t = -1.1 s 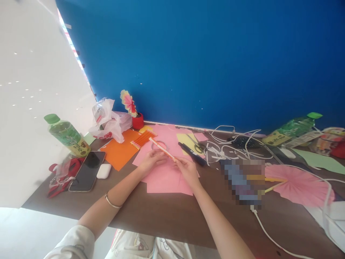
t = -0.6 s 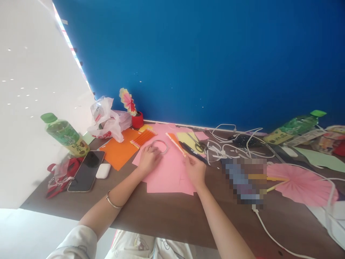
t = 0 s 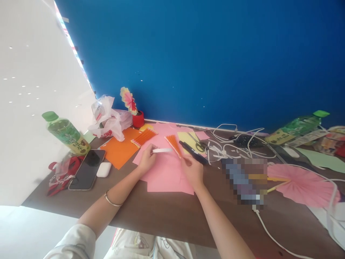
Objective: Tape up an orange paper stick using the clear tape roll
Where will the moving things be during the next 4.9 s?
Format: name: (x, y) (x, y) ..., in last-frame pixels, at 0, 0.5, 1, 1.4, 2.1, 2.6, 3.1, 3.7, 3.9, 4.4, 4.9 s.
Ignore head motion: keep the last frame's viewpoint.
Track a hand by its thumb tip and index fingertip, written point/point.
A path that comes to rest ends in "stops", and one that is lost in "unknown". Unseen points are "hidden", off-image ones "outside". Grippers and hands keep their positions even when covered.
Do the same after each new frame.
tape roll: (162, 150) (163, 153) (169, 158) (166, 156) (152, 152) (157, 144) stops
black utility knife: (194, 153) (194, 153) (194, 153) (192, 152) (186, 150) (173, 154) (172, 157) stops
left hand: (156, 152)/(156, 152) (157, 153)/(159, 152) (169, 165)/(171, 158) (164, 156)/(165, 154) (148, 142)/(143, 150) (153, 144)/(152, 150) (154, 144)/(154, 149) (154, 145)/(154, 149) (154, 144)/(153, 149) (154, 145)/(155, 150) (155, 145)/(157, 149)
right hand: (182, 159)/(181, 157) (178, 160)/(182, 151) (177, 162)/(174, 158) (192, 156)/(193, 149) (189, 155)/(186, 158) (174, 163)/(172, 159) (174, 164)/(173, 161) stops

